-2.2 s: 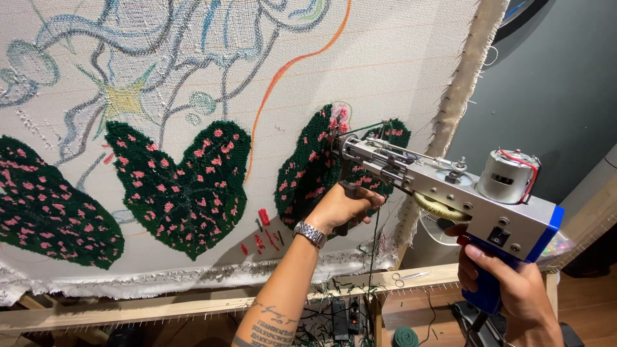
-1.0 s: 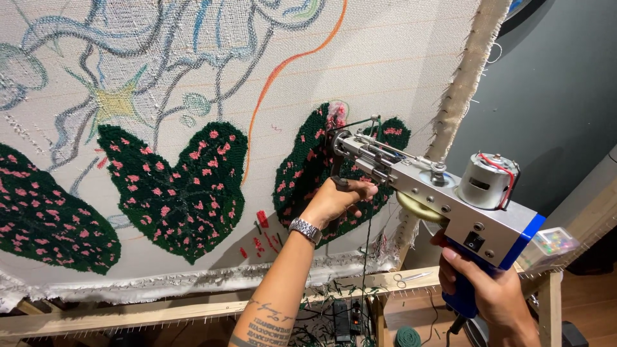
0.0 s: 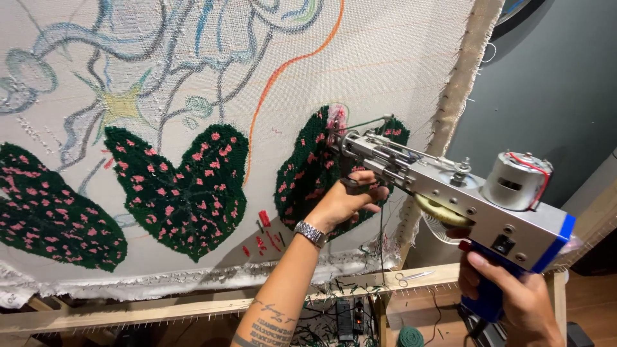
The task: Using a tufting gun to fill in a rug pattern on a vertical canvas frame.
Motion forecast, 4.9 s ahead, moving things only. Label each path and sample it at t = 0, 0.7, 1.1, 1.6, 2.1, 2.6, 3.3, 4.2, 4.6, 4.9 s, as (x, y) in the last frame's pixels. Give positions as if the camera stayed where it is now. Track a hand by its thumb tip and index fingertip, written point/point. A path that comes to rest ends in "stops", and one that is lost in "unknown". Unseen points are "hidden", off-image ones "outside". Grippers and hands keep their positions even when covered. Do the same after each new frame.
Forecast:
silver and blue tufting gun: (468, 202) (515, 217) (507, 214) (476, 211) (469, 207) (462, 205) (442, 199) (445, 191) (481, 208) (510, 217)
left hand: (382, 193)/(377, 181) (390, 191)/(396, 185) (331, 145)/(319, 142) (357, 182)/(353, 172) (389, 205)/(385, 210) (382, 205)/(379, 209) (377, 191)/(374, 184) (375, 185)/(369, 174) (381, 197)/(392, 181) (397, 201)/(409, 198)
right hand: (476, 257)/(466, 247) (521, 277)/(499, 254) (513, 277)/(496, 256) (487, 268)/(469, 256) (483, 264)/(465, 254) (476, 259)/(465, 252) (447, 252)/(436, 241) (447, 244)/(435, 233) (491, 267)/(478, 254) (525, 280)/(511, 253)

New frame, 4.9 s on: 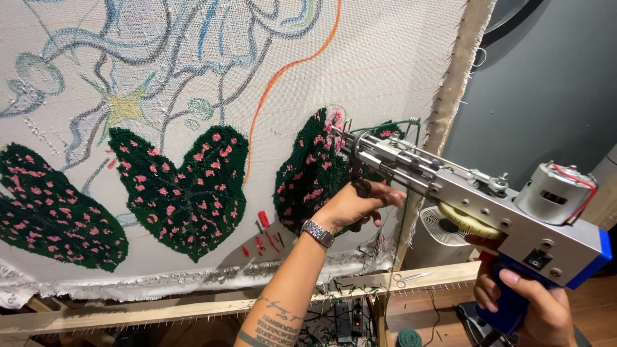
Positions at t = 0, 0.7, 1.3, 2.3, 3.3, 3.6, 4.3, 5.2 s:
silver and blue tufting gun: (496, 213) (484, 214) (466, 206) (440, 197) (446, 194) (474, 211) (468, 210) (452, 204)
left hand: (389, 199)/(400, 196) (380, 208)/(394, 195) (382, 209)/(383, 212) (379, 192)/(377, 197) (375, 189)/(374, 185) (385, 196)/(383, 185) (386, 210)/(383, 215) (384, 207)/(375, 210)
right hand: (510, 274)/(497, 248) (491, 269)/(475, 252) (479, 260)/(469, 253) (445, 252)/(439, 247) (448, 249)/(440, 241) (485, 268)/(470, 258) (483, 270)/(467, 258) (461, 256)/(452, 250)

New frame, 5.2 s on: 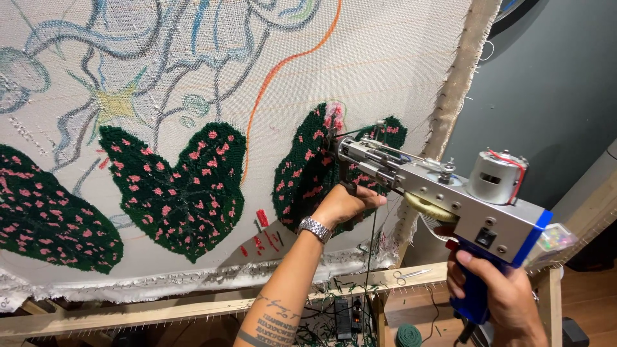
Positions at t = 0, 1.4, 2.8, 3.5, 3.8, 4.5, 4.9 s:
silver and blue tufting gun: (453, 200) (447, 193) (514, 214) (496, 213) (484, 214) (475, 211) (471, 209)
left hand: (384, 204)/(375, 206) (378, 185)/(377, 176) (334, 144)/(356, 150) (358, 187)/(380, 173) (379, 207)/(392, 194) (390, 209)/(387, 212) (391, 209)/(385, 211)
right hand: (463, 254)/(454, 247) (451, 247)/(440, 235) (533, 281)/(507, 252) (515, 276)/(500, 254) (497, 276)/(476, 252) (493, 272)/(473, 262) (490, 268)/(474, 255)

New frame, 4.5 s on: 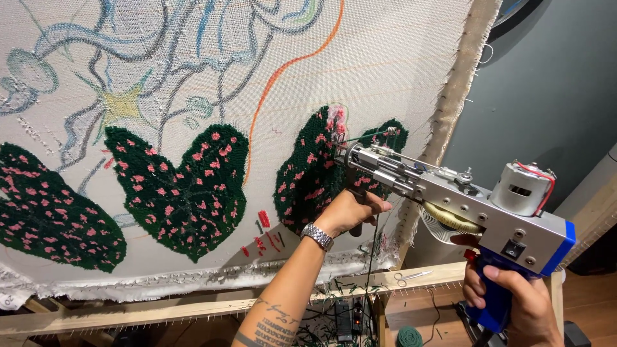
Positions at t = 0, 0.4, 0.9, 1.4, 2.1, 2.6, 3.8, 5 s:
silver and blue tufting gun: (472, 209) (468, 207) (456, 202) (441, 200) (446, 194) (455, 192) (497, 213) (492, 215)
left hand: (388, 208)/(386, 211) (390, 208)/(384, 210) (386, 197)/(382, 202) (374, 188)/(374, 187) (377, 181)/(377, 180) (379, 183)/(381, 175) (391, 202)/(407, 200) (389, 206)/(399, 205)
right hand: (489, 269)/(470, 259) (486, 265)/(471, 252) (469, 259)/(457, 250) (449, 257)/(435, 241) (453, 252)/(438, 236) (465, 253)/(453, 240) (508, 272)/(489, 260) (503, 275)/(489, 255)

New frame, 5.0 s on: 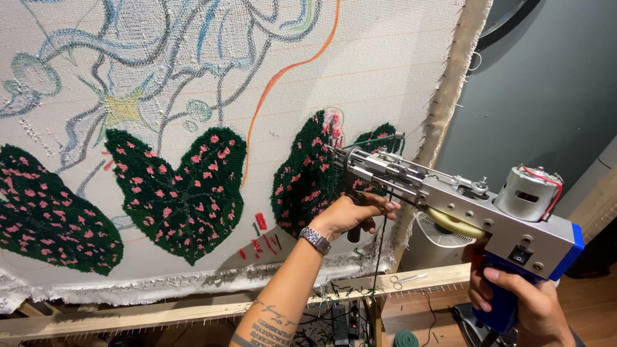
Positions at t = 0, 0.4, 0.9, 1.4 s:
silver and blue tufting gun: (479, 213) (474, 210) (462, 207) (456, 204)
left hand: (382, 205)/(392, 205) (381, 205)/(391, 209) (383, 210)/(382, 214) (385, 206)/(381, 211)
right hand: (490, 270)/(477, 252) (486, 268)/(471, 259) (479, 264)/(462, 253) (468, 260)/(457, 253)

